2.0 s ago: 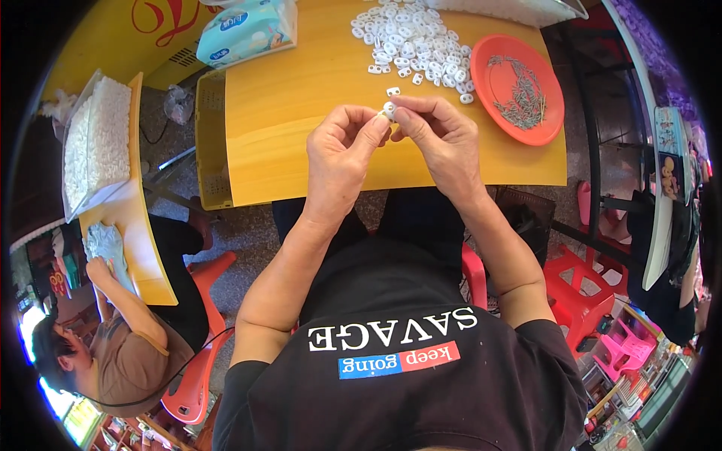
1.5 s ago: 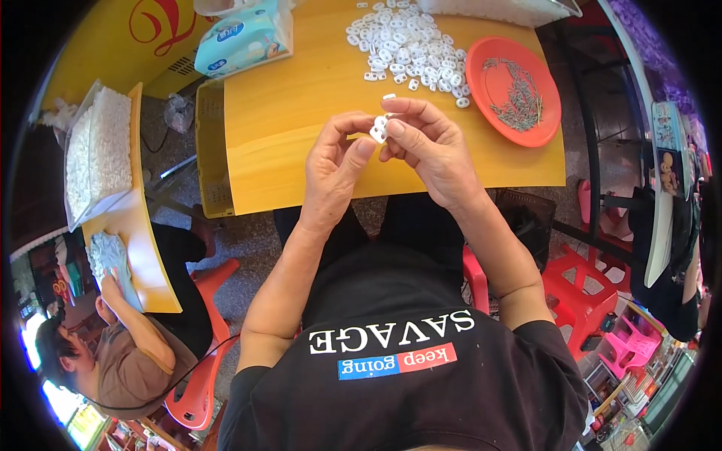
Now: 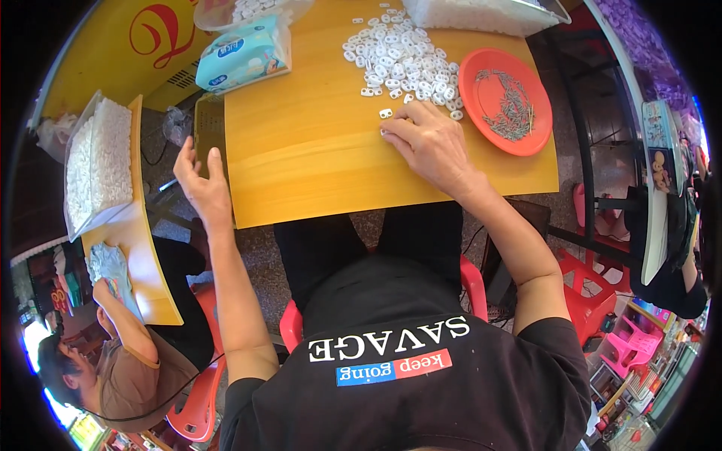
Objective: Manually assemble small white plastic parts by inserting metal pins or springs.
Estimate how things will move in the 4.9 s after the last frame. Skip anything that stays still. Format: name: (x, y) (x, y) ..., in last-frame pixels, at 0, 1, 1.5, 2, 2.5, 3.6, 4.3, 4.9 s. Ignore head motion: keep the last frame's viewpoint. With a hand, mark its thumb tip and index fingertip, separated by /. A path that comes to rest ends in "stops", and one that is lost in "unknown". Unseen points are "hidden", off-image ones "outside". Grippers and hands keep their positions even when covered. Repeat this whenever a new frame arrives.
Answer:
small white plastic insert: (382, 132) (380, 149) (392, 152) (398, 158) hidden (395, 148) stops
left hand: (213, 150)/(191, 138) (376, 160)/(378, 151) (384, 156)/(387, 151) (391, 161)/(395, 154) unknown
right hand: (393, 132)/(394, 126) (390, 154)/(388, 144) (408, 152)/(414, 148) (494, 79)/(497, 75) (491, 84)/(496, 82) (409, 135)/(402, 137) (404, 139)/(403, 136) (402, 136)/(404, 139)

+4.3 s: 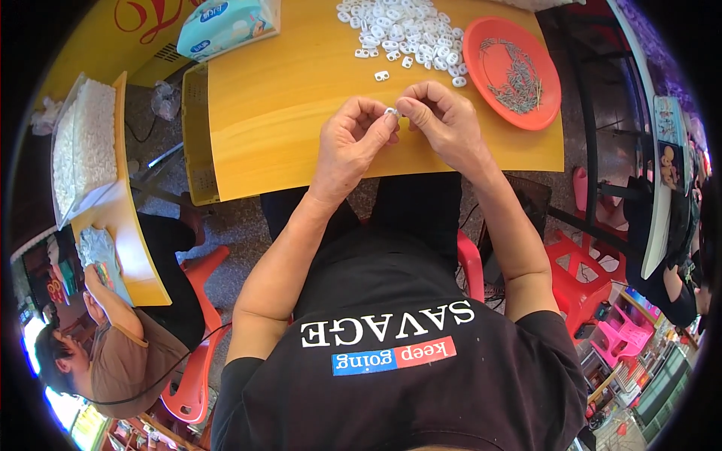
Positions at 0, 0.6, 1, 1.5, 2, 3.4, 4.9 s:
small white plastic insert: (390, 112) (392, 112) (392, 113) (388, 109) (385, 107) (381, 110) (367, 109)
small metal spring: (398, 114) (400, 115) (398, 114) (395, 112) (392, 110) (388, 114) (372, 112)
left hand: (394, 117)/(390, 117) (394, 117)/(390, 117) (395, 118)/(392, 120) (387, 113)/(389, 111) (379, 110)/(383, 112) (379, 113)/(377, 117) (363, 113)/(364, 111)
right hand: (400, 103)/(400, 101) (399, 100)/(401, 104) (397, 106)/(401, 107) (402, 101)/(398, 105) (400, 109)/(399, 106) (398, 112)/(406, 109) (417, 65)/(417, 59)

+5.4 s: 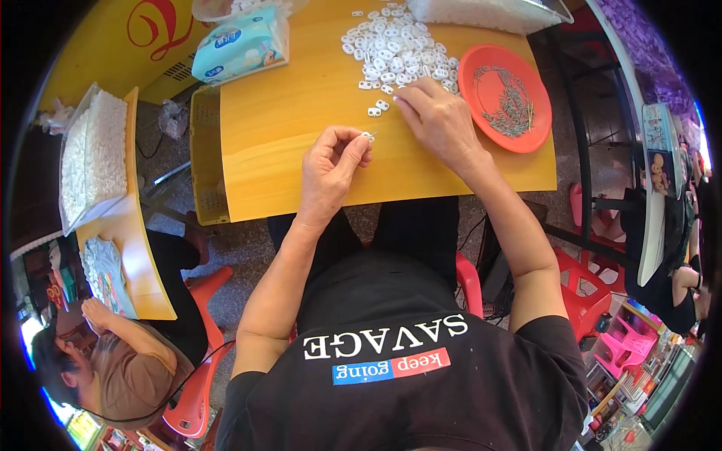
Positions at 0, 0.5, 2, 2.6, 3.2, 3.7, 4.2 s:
white oval two-hole plastic shell: (396, 98) (387, 112) (390, 118) (384, 122) (378, 124) (375, 117) (372, 136)
left hand: (364, 139)/(364, 139) (367, 128)/(368, 130) (372, 131)/(373, 132) (374, 132)/(373, 134) (371, 131)/(372, 134) (351, 123)/(361, 122) (377, 140)/(393, 132)
right hand: (402, 102)/(402, 94) (401, 107)/(388, 106) (405, 116)/(391, 105) (395, 123)/(384, 111) (387, 128)/(379, 116) (384, 120)/(375, 99) (384, 137)/(384, 90)

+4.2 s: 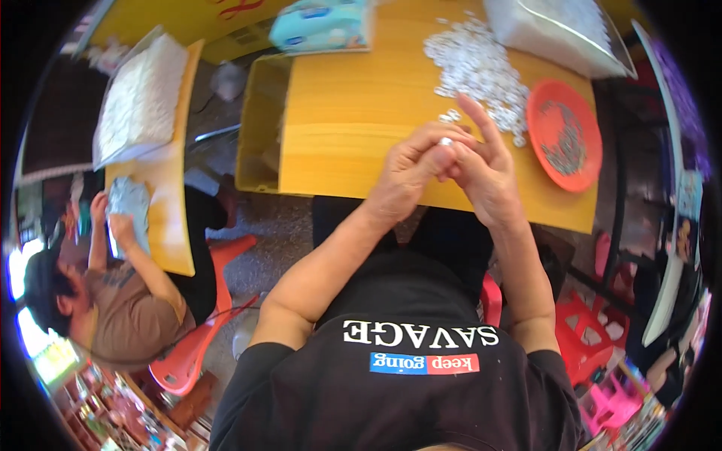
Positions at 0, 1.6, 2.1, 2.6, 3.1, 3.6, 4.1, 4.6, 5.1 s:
white oval two-hole plastic shell: hidden hidden (458, 98) (439, 120) (419, 143) stops
small white plastic insert: hidden hidden hidden hidden hidden (449, 122) (453, 139) (469, 175) (469, 178)
left hand: (451, 147)/(465, 143) (422, 128)/(424, 119) (423, 128)/(425, 119) (415, 122)/(419, 113) (410, 119)/(414, 110) (434, 131)/(438, 115) (445, 149)/(452, 137) (460, 177)/(467, 171) (461, 179)/(467, 173)
right hand: (458, 146)/(462, 102) (461, 103)/(463, 96) (463, 97)/(463, 93) (433, 140)/(435, 132) (445, 124)/(450, 117) (458, 120)/(450, 128) (468, 139)/(471, 143) (567, 145)/(568, 141) (549, 137)/(554, 135)

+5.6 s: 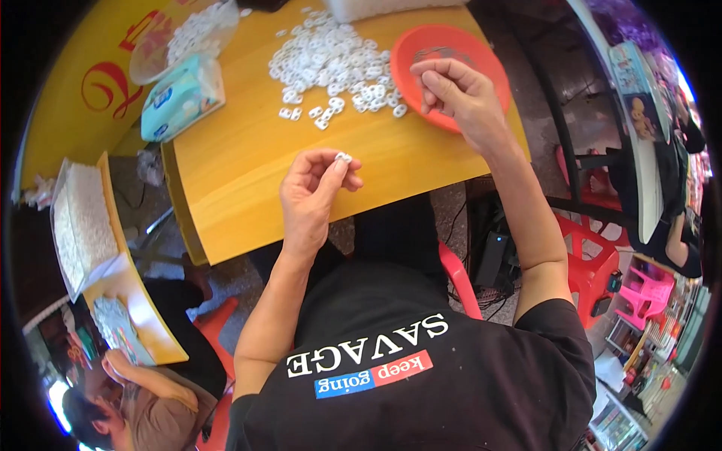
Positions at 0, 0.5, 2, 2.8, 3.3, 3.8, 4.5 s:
small white plastic insert: (343, 158) (326, 156) (321, 161) (307, 155) (324, 164) (330, 174) (330, 184)
small metal spring: hidden hidden (331, 161) (316, 151) (331, 164) (333, 173) (335, 185)
left hand: (340, 162)/(341, 155) (323, 163)/(324, 158) (324, 169)/(321, 168) (307, 160)/(308, 157) (324, 170)/(330, 171) (330, 178)/(333, 183) (329, 192)/(330, 197)
right hand: (427, 76)/(413, 72) (341, 142)/(333, 146) (329, 149)/(334, 152) (330, 137)/(322, 139) (331, 155)/(338, 153) (336, 169)/(343, 169) (339, 181)/(345, 178)

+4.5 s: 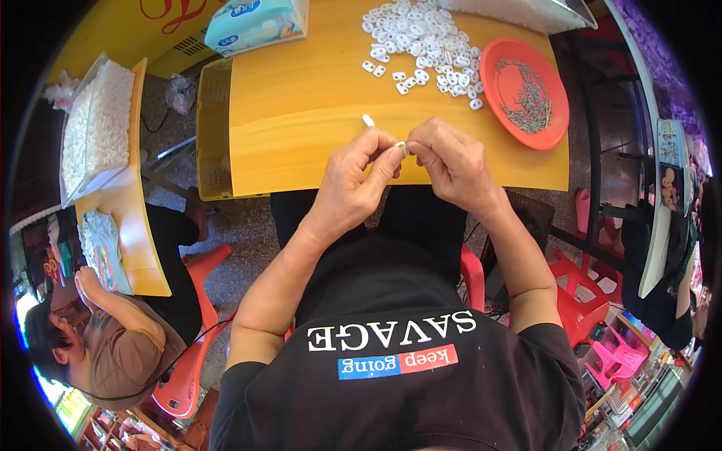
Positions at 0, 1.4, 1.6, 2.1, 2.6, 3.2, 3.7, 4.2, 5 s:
white oval two-hole plastic shell: (368, 121) (389, 109) (388, 110) (382, 114) (379, 116) (372, 118) (364, 136) (232, 107) hidden
small white plastic insert: (400, 147) (374, 121) (374, 121) (374, 121) (375, 122) (368, 127) hidden hidden hidden
small metal spring: (406, 149) (380, 124) (380, 124) hidden hidden hidden hidden hidden hidden
left hand: (398, 153)/(396, 159) (372, 124)/(372, 134) (373, 125)/(372, 134) (374, 125)/(372, 135) (372, 123)/(374, 135) (362, 129)/(366, 118) (365, 144)/(382, 131) (243, 106)/(238, 93) (364, 128)/(364, 101)
right hand: (411, 146)/(419, 145) (403, 106)/(386, 98) (403, 108)/(386, 100) (393, 116)/(381, 105) (389, 120)/(380, 106) (384, 121)/(371, 96) (375, 136)/(385, 73) (385, 125)/(376, 104) (401, 70)/(407, 66)

